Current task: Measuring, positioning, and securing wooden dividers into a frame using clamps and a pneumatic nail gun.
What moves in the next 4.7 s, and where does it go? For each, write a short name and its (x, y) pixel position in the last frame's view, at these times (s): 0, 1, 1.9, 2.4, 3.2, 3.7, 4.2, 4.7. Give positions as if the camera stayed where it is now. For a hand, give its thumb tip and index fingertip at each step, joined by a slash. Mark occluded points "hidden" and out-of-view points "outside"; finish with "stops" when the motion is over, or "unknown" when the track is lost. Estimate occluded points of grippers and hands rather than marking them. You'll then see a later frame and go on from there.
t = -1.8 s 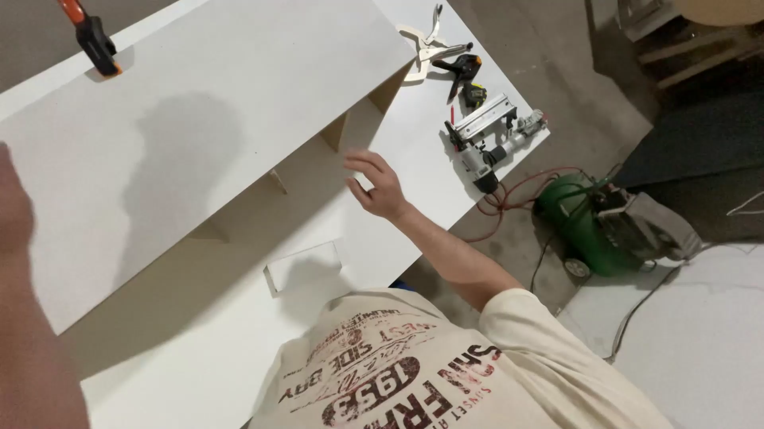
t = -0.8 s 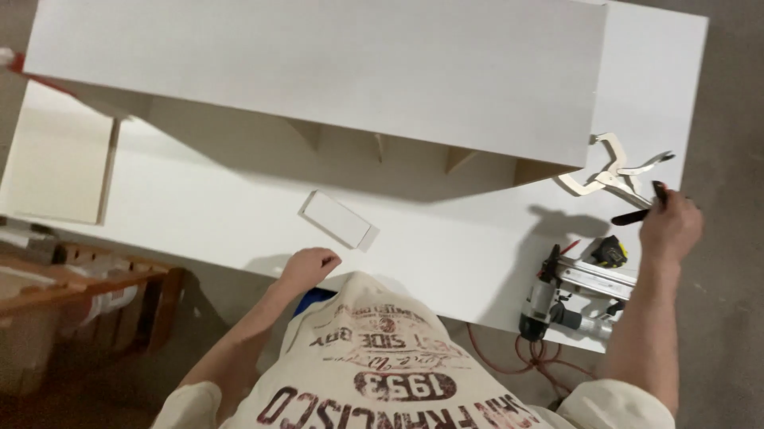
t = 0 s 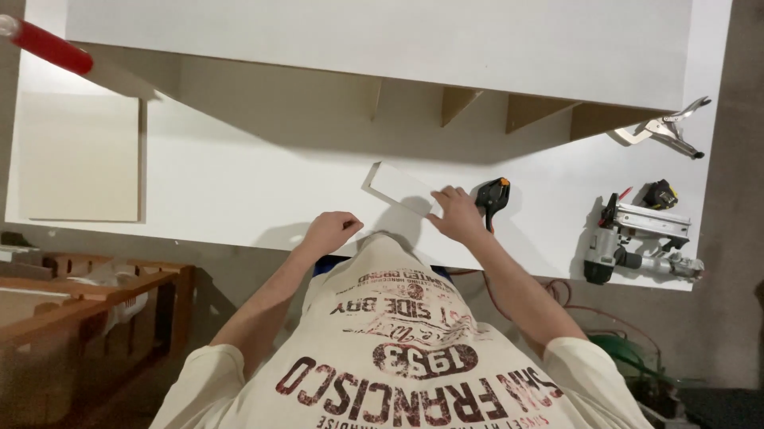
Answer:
small white wooden block: (402, 189) (422, 238) (428, 203) (417, 176) (410, 194) (406, 179) (406, 168) (401, 162)
left hand: (359, 226)/(359, 227) (443, 241)/(407, 259) (448, 190)/(423, 215) (442, 200)/(433, 161) (390, 158)/(446, 182) (371, 131)/(447, 167) (370, 128)/(443, 150) (369, 126)/(437, 140)
right hand: (430, 216)/(435, 193) (446, 249)/(447, 232) (457, 218)/(449, 210) (425, 224)/(441, 204) (434, 228)/(435, 219) (439, 223)/(445, 202) (421, 234)/(437, 202) (418, 230)/(435, 188)

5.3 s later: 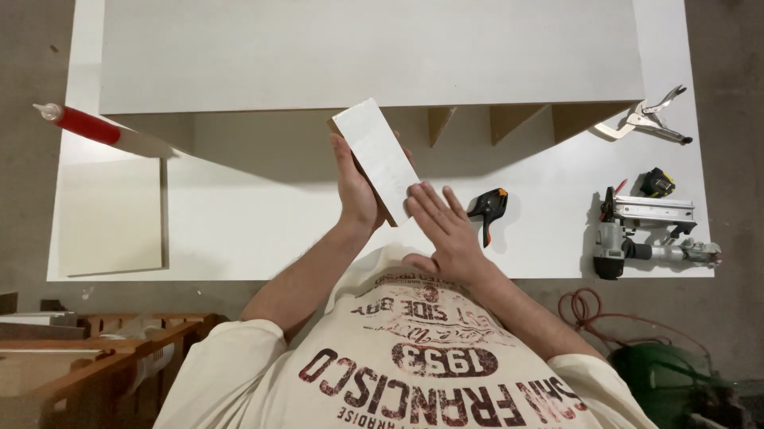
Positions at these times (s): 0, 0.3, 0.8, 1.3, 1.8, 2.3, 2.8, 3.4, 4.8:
small white wooden block: (377, 161) (397, 170) (406, 184) (422, 186) (419, 183) (420, 190) (418, 182) (371, 171) (379, 191)
left hand: (332, 141)/(395, 128) (365, 156)/(420, 173) (406, 220)/(423, 168) (438, 229)/(415, 163) (431, 226)/(416, 160) (430, 229)/(415, 171) (424, 216)/(409, 170) (317, 134)/(373, 158) (352, 139)/(409, 179)
right hand: (398, 268)/(404, 199) (394, 263)/(397, 161) (414, 250)/(418, 150) (422, 227)/(428, 171) (422, 213)/(423, 201) (423, 224)/(423, 156) (427, 206)/(427, 209) (440, 200)/(449, 201) (440, 192)/(447, 205)

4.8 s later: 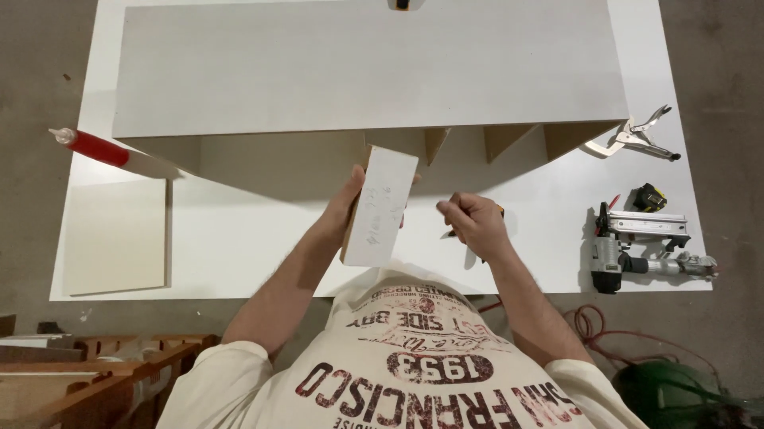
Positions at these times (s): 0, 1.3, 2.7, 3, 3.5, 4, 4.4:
small white wooden block: (380, 206) (396, 145) (408, 131) (406, 131) (406, 133) (405, 132) hidden
left hand: (353, 157)/(408, 195) (402, 144)/(403, 159) (398, 99)/(388, 118) (394, 110)/(388, 117) (405, 125)/(401, 132) (400, 130)/(396, 131) (381, 113)/(396, 122)
right hand: (438, 208)/(445, 220) (418, 148)/(408, 154) (431, 111)/(416, 124) (429, 112)/(419, 123) (426, 128)/(424, 129) (426, 129)/(423, 128) (458, 218)/(480, 209)

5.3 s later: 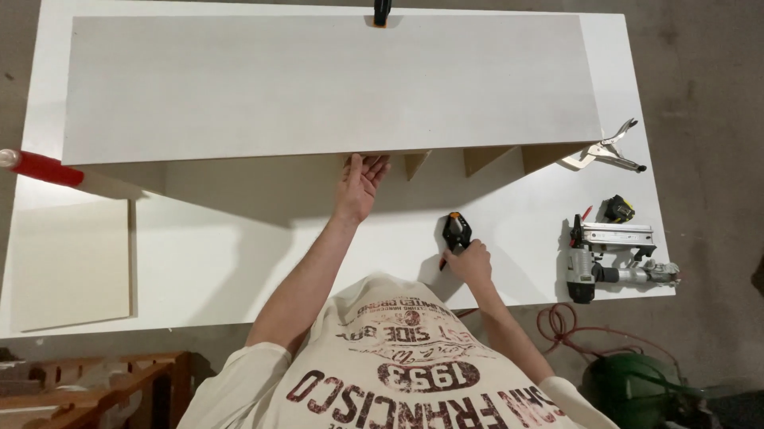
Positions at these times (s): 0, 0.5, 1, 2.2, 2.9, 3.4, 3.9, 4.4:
black and orange spring clamp: (455, 237) (417, 166) (414, 159) (380, 265) (395, 184) (398, 173) stops
silver pneumatic nail gun: (610, 256) (610, 256) (610, 256) (610, 256) (610, 256) (610, 256) (613, 254) (630, 267)
left hand: (355, 155)/(369, 145) (352, 157)/(371, 148) (352, 154)/(368, 158) (364, 143)/(366, 146) (367, 138)/(365, 141) (361, 144)/(363, 147) (352, 216)/(360, 215) (354, 232)/(359, 227)
right hand: (444, 251)/(469, 248) (407, 189)/(407, 155) (394, 180)/(410, 165) (367, 296)/(362, 292) (384, 204)/(387, 211) (438, 223)/(439, 224) (605, 279)/(604, 265) (618, 299)/(619, 277)

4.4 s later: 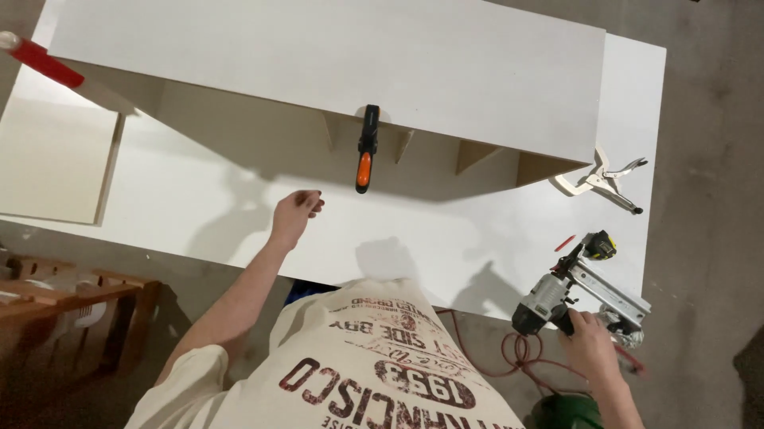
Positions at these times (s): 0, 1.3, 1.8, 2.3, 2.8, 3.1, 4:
silver pneumatic nail gun: (578, 303) hidden hidden (335, 58) (315, 57) (309, 56) (310, 50)
left hand: (312, 197)/(320, 194) (309, 87)/(317, 68) (316, 91)/(320, 80) (319, 94)/(321, 83) (317, 94)/(321, 82) (317, 96)/(321, 82) (311, 67)/(312, 17)

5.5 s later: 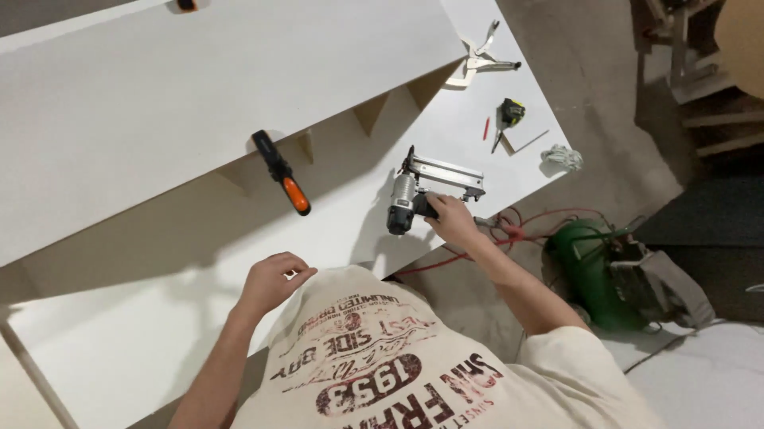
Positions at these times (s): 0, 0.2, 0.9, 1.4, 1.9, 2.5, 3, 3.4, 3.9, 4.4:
black and yellow tape measure: (510, 113) (510, 113) (510, 113) (510, 111) (496, 86) (287, 201) (124, 139) (32, 97) (44, 95) (48, 86)
short red pencil: (486, 129) (486, 129) (490, 123) hidden hidden hidden (339, 30) outside outside outside
left hand: (312, 270)/(308, 273) (345, 258)/(342, 259) (425, 214)/(417, 218) (443, 204)/(436, 203) (442, 183)/(432, 153) (311, 206)/(284, 165) (128, 149)/(137, 123) (37, 82)/(58, 86) (62, 75)/(56, 82) (71, 70)/(41, 70)
right hand: (426, 220)/(425, 196) (426, 219)/(423, 196) (478, 137)/(484, 138) (503, 112)/(525, 109) (479, 100)/(494, 98) (309, 168)/(294, 170) (329, 39)/(327, 42) outside outside outside

